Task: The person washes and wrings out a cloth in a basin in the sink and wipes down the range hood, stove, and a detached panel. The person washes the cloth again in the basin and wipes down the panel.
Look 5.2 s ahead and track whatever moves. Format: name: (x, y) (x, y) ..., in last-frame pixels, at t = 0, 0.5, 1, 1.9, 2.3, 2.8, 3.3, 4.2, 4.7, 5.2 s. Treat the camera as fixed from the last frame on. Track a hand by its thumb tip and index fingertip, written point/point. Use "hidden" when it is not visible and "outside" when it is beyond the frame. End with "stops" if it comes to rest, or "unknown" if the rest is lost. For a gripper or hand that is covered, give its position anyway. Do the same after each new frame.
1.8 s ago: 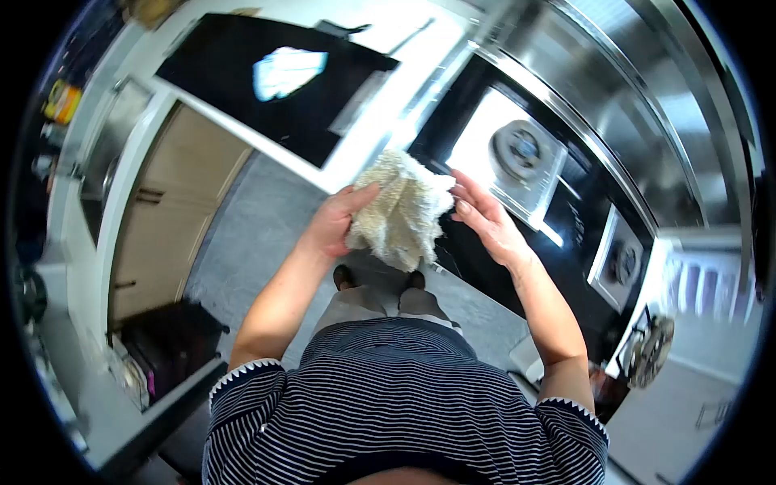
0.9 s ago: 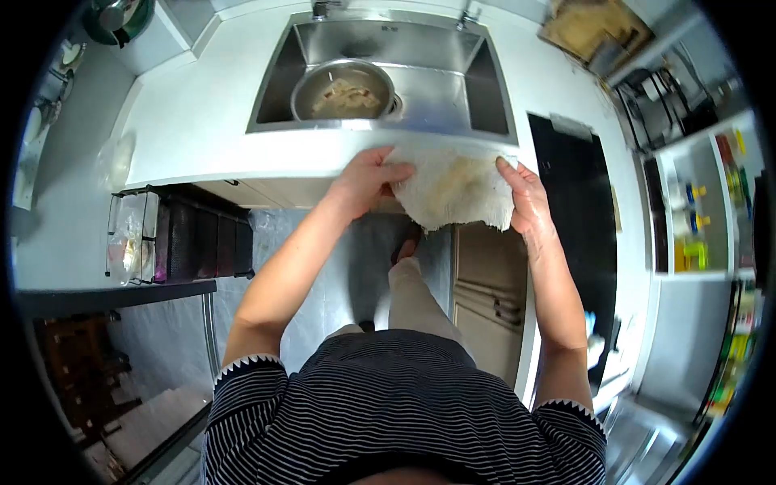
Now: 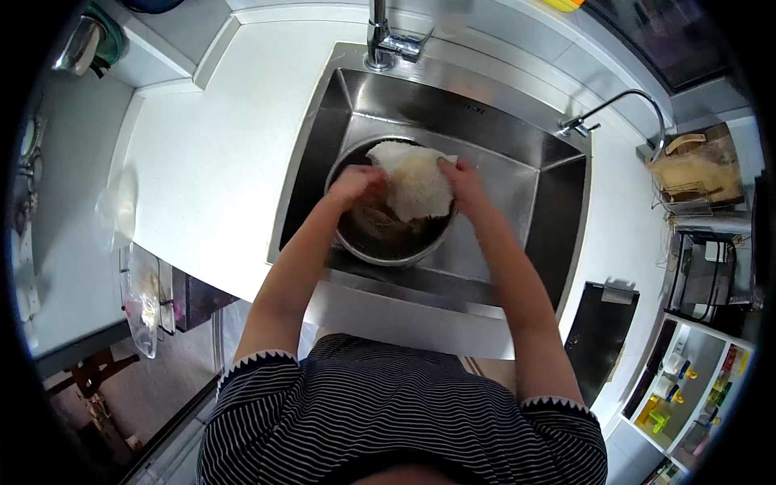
white cleaning cloth: (415, 179) (376, 179) (387, 180) (391, 179) (373, 179) (384, 173) (365, 181) (373, 183) (373, 200) (380, 193)
left hand: (384, 173)/(388, 178) (381, 162)/(391, 169) (381, 174)/(375, 171) (381, 178)/(375, 169) (368, 163)/(386, 161) (380, 180)/(369, 172) (366, 169)/(380, 167) (373, 175)/(386, 171) (367, 169)/(375, 174) (378, 167)/(381, 177)
right hand: (440, 160)/(437, 162) (360, 181)/(373, 178) (403, 181)/(411, 181) (403, 199)/(410, 190) (339, 190)/(344, 182) (395, 186)/(403, 183) (333, 191)/(340, 188) (346, 188)/(351, 183) (375, 168)/(383, 177) (383, 188)/(388, 189)

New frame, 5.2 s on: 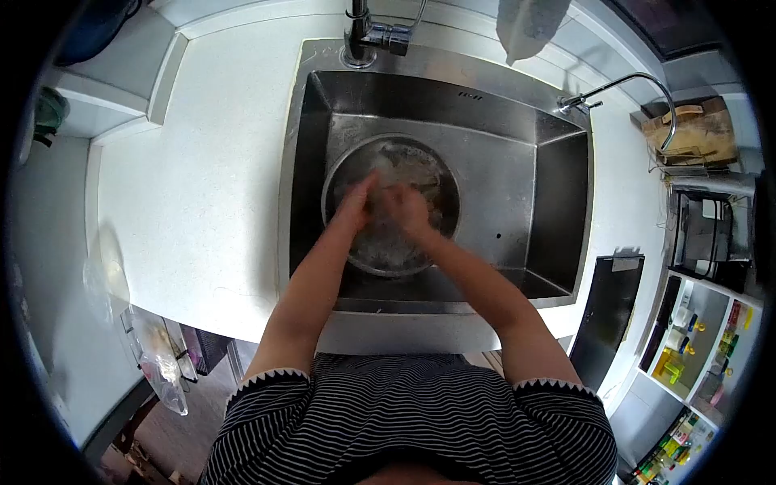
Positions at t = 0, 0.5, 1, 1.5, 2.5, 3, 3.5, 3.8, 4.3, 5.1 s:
white cleaning cloth: (380, 200) (373, 194) (382, 199) (376, 195) (522, 219) (547, 209) (496, 214) (580, 247) (510, 211) (547, 213)
left hand: (374, 174)/(376, 181) (375, 184)/(385, 184) (375, 189)/(358, 183) (361, 169)/(359, 176) (516, 198)/(522, 209) (549, 214)/(553, 219) (505, 221)/(494, 224) (579, 242)/(579, 253) (521, 225)/(516, 215) (552, 171)/(548, 173)
right hand: (383, 196)/(388, 194) (377, 171)/(382, 175) (392, 204)/(400, 197) (385, 186)/(390, 181) (541, 199)/(530, 199) (564, 165)/(547, 178) (500, 177)/(495, 186) (599, 209)/(584, 207) (518, 177)/(512, 175) (546, 271)/(547, 262)

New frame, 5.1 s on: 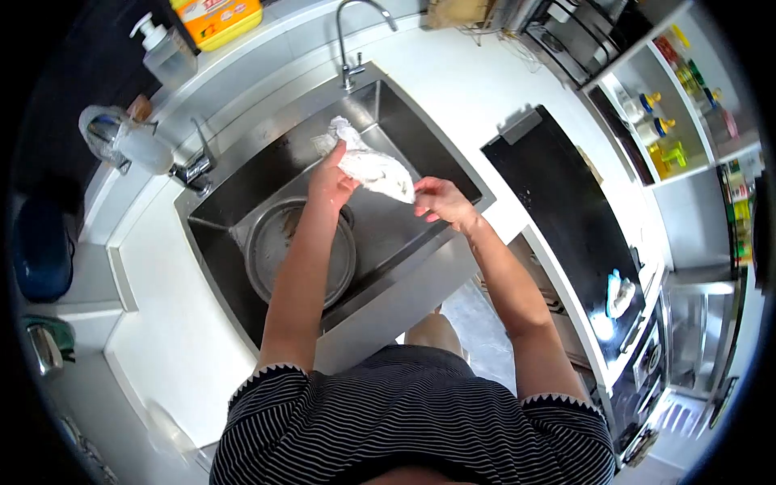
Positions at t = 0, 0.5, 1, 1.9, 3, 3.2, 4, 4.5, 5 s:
white cleaning cloth: (371, 166) (514, 216) (636, 389) (694, 401) (702, 291) (700, 323) (703, 342) (701, 289) (696, 369)
left hand: (340, 140)/(353, 141) (509, 192)/(509, 182) (642, 365)/(643, 362) (652, 312)/(654, 301) stops
right hand: (414, 203)/(414, 196) (545, 221)/(532, 223) (643, 407)/(642, 396) (695, 406)/(697, 403) (709, 290)/(707, 284) (715, 323)/(715, 320) (714, 329)/(713, 326) (709, 292)/(707, 287) (704, 382)/(704, 380)

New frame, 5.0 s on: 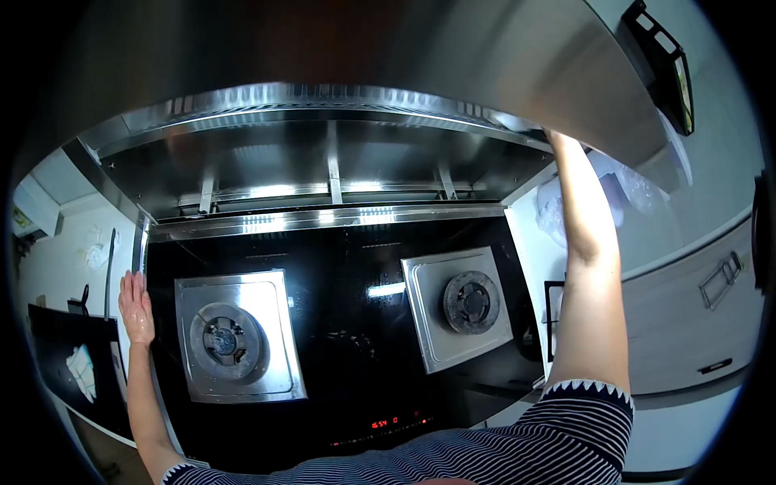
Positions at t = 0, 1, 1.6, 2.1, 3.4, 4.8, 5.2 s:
white cleaning cloth: (518, 122) (526, 149) (112, 145) (101, 103) (456, 200) (190, 176) (169, 168)
right hand: (571, 111)/(568, 109) (532, 156)/(531, 138) (102, 181)/(100, 147) (96, 94)/(105, 88) (474, 192)/(471, 191) (187, 194)/(190, 190) (158, 170)/(167, 167)

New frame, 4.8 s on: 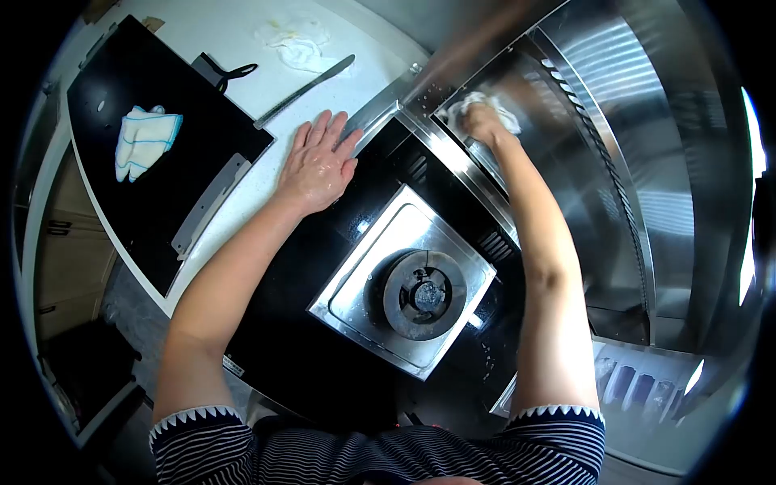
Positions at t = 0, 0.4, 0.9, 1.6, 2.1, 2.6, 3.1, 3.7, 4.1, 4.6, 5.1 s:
white cleaning cloth: (483, 114) (493, 95) (564, 168) (473, 111) (492, 143) (549, 217) (512, 162) (567, 234) (526, 297) (559, 304) (572, 267)
right hand: (466, 122)/(467, 120) (484, 84)/(488, 90) (589, 163)/(586, 161) (452, 119)/(452, 120) (481, 153)/(482, 152) (539, 227)/(540, 226) (492, 170)/(494, 168) (581, 243)/(577, 242) (564, 310)/(568, 299) (580, 312)/(570, 308) (571, 266)/(569, 271)

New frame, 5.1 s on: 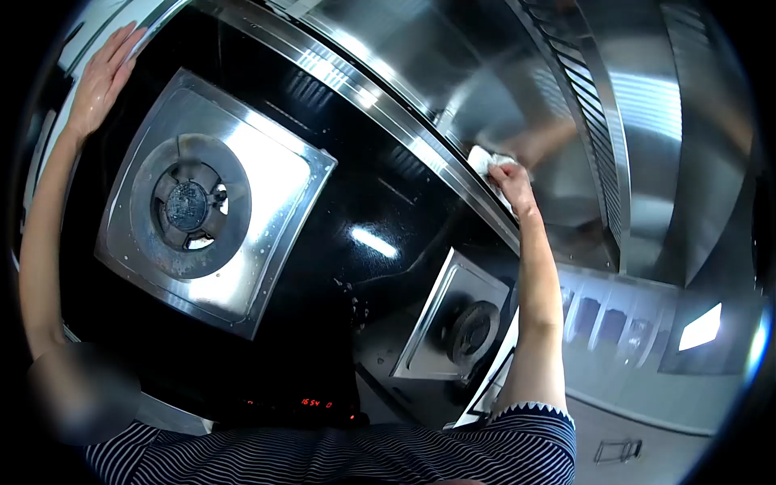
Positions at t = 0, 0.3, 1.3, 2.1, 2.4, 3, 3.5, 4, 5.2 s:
white cleaning cloth: (492, 166) (463, 125) (473, 135) (437, 100) (423, 93) (437, 104) (462, 114) (544, 216) (519, 201)
right hand: (490, 164)/(489, 172) (458, 129)/(460, 137) (460, 143)/(462, 142) (420, 104)/(411, 101) (441, 122)/(429, 117) (433, 96)/(452, 114) (460, 101)/(463, 117) (562, 203)/(558, 209) (516, 193)/(520, 201)

